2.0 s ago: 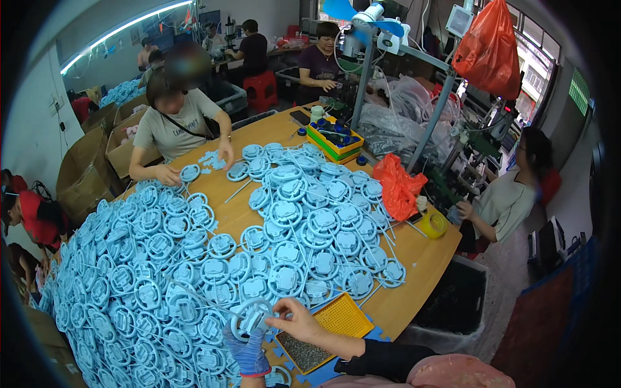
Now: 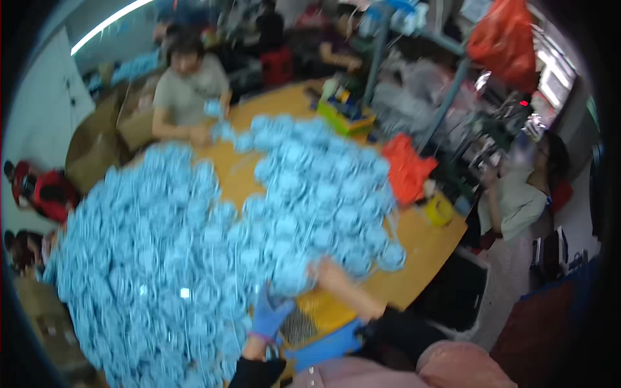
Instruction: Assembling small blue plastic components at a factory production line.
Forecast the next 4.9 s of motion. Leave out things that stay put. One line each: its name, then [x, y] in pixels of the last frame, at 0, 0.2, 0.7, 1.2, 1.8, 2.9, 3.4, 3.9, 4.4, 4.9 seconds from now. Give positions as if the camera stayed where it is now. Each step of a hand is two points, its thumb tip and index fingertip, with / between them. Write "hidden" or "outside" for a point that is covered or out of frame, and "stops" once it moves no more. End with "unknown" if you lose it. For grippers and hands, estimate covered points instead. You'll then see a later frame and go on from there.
yellow tray of screws: [315, 315] [315, 315] [316, 309] [321, 310] [364, 293] [371, 274] stops
blue foam mat: [325, 341] [325, 341] [325, 341] [334, 336] [369, 318] [385, 298] stops
blue plastic wheel with rod: [291, 275] [333, 180] hidden hidden hidden hidden hidden hidden hidden hidden
blue plastic wheel with rod: [261, 350] [261, 350] [261, 350] [261, 350] [261, 350] [261, 350] [264, 352] [259, 353] [261, 353] [266, 335]
small blue plastic cover: hidden hidden hidden hidden hidden hidden hidden hidden [291, 322] [288, 306]
left hand: [287, 310]/[268, 289] [253, 320]/[239, 306] [286, 326]/[265, 313] [294, 324]/[275, 311] [329, 307]/[315, 290] [305, 288]/[308, 284] [254, 339]/[254, 334] [264, 360]/[238, 360] [277, 352]/[247, 344] [280, 334]/[239, 319]
right hand: [303, 288]/[303, 282] [321, 265]/[321, 254] [361, 300]/[367, 293] [351, 266]/[381, 252] [394, 258]/[406, 248] [373, 243]/[376, 240] [370, 234]/[375, 230] [335, 299]/[339, 295] [295, 317]/[292, 314] [290, 302]/[290, 301]

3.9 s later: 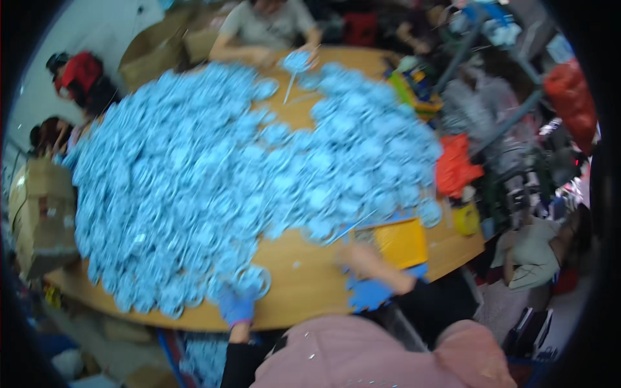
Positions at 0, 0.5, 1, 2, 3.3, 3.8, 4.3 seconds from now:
blue plastic wheel with rod: [252, 281] [254, 281] [268, 263] [314, 212] [326, 200] stops
small blue plastic cover: hidden [295, 262] [301, 243] [316, 212] hidden hidden hidden
blue plastic wheel with rod: hidden hidden hidden hidden [236, 216] [242, 229] [278, 204]
left hand: [254, 290]/[228, 281] [269, 287]/[244, 267] [283, 267]/[250, 237] [326, 221]/[306, 173] [235, 212]/[223, 205] [242, 236]/[235, 221] [287, 215]/[266, 199]
right hand: [346, 256]/[351, 254] [301, 258]/[300, 255] [305, 241]/[305, 239] [314, 215]/[318, 209] [294, 219]/[292, 210] [292, 216]/[291, 215] [290, 212]/[295, 205]

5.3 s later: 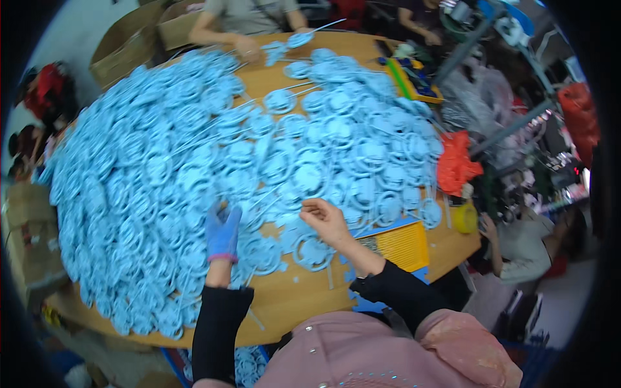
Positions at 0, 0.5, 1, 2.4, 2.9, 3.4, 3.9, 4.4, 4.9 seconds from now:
left hand: [236, 209]/[222, 204] [228, 245]/[221, 236] [224, 256]/[217, 250] [215, 263]/[208, 259] [214, 263]/[207, 258] [212, 268]/[206, 263] [198, 228]/[187, 229] [197, 210]/[189, 216] [201, 203]/[190, 208]
right hand: [308, 212]/[310, 202] [441, 169]/[446, 162] [424, 170]/[430, 161] [426, 173]/[435, 164] [427, 171]/[437, 164] [429, 180]/[435, 174] [400, 153]/[406, 141] [253, 181]/[243, 152] [332, 119]/[337, 109]

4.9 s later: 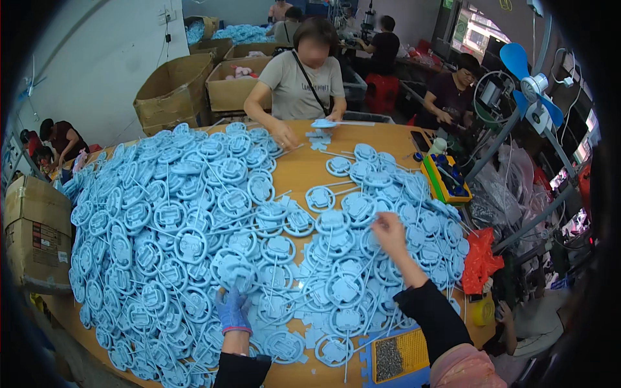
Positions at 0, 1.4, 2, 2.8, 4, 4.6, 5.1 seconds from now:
blue plastic wheel with rod: [344, 289] [344, 289] [344, 289] [344, 289] [344, 289] [357, 300] hidden
blue plastic wheel with rod: [235, 274] [201, 316] [250, 321] [286, 366] [274, 370] [291, 366] [293, 384]
blue plastic wheel with rod: [333, 223] [396, 223] [407, 227] hidden hidden hidden hidden
blue plastic wheel with rod: hidden [336, 227] [336, 227] [335, 229] [375, 229] hidden hidden
blue plastic wheel with rod: hidden [320, 253] [320, 253] [320, 253] [373, 258] [369, 257] hidden
left hand: [237, 287]/[223, 286] [185, 324]/[196, 313] [233, 336]/[249, 317] [277, 372]/[276, 356] [265, 375]/[263, 361] [287, 374]/[284, 358] [309, 353]/[303, 333]
right hand: [375, 227]/[380, 217] [389, 244]/[403, 213] [343, 304]/[353, 273] [332, 247]/[334, 236] [372, 270]/[377, 247] [352, 306]/[343, 282] [362, 282]/[358, 263]

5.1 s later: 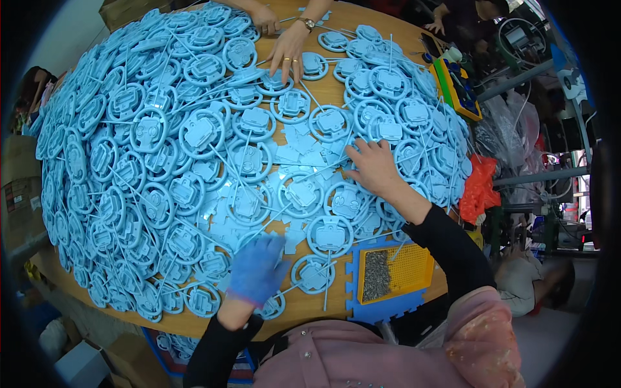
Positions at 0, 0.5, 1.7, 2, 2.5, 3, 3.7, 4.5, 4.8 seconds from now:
blue plastic wheel with rod: [330, 122] [330, 122] [330, 122] [330, 122] [330, 122] [298, 143] [381, 105] [376, 132] [376, 132]
blue plastic wheel with rod: [301, 195] [304, 187] [386, 133] [386, 133] [386, 133] [386, 133] hidden hidden hidden
left hand: [287, 265]/[280, 238] [311, 202]/[295, 171] [330, 166]/[335, 148] [322, 187]/[329, 163] [265, 237]/[278, 196] [314, 172]/[305, 131] [384, 113]/[366, 85] [303, 176]/[305, 157] [349, 180]/[354, 164]
right hand: [353, 176]/[350, 151] [370, 171]/[363, 168] [371, 186]/[370, 172] [372, 187]/[369, 172] [371, 185]/[370, 173] [364, 162]/[361, 158] [373, 166]/[368, 162] [386, 162]/[383, 160] [375, 160]/[373, 155]

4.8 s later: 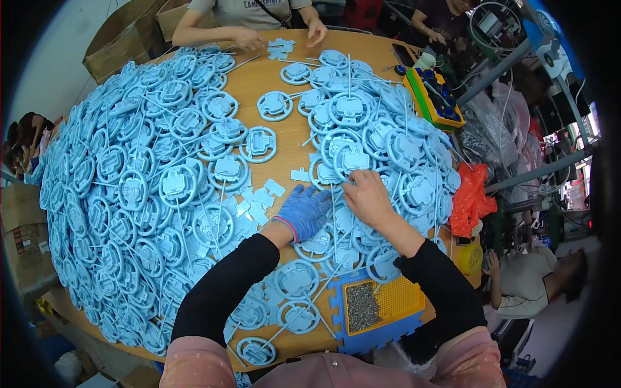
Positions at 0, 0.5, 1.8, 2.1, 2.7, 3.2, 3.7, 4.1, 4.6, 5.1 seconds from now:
blue plastic wheel with rod: [296, 279] [296, 279] [232, 276] [280, 296] [307, 252] [423, 157] [419, 153] [408, 151] stops
blue plastic wheel with rod: [298, 316] [298, 316] [298, 316] [298, 316] [298, 316] [303, 315] [308, 314] [313, 313] [310, 326] [253, 318]
left hand: [324, 218]/[329, 201] [266, 246]/[265, 220] [208, 277]/[236, 256] [295, 316]/[298, 288] [300, 257]/[293, 230] [320, 319]/[319, 289] [312, 325]/[314, 308] [318, 321]/[320, 296] [317, 336]/[320, 306] [269, 327]/[236, 298]
right hand: [347, 195]/[344, 190] [332, 195]/[324, 189] [424, 191]/[431, 170] [301, 295]/[298, 258] [341, 259]/[328, 245] [432, 151]/[431, 147] [434, 163]/[439, 153] [423, 162]/[429, 141] [321, 218]/[320, 212] [278, 225]/[280, 218]

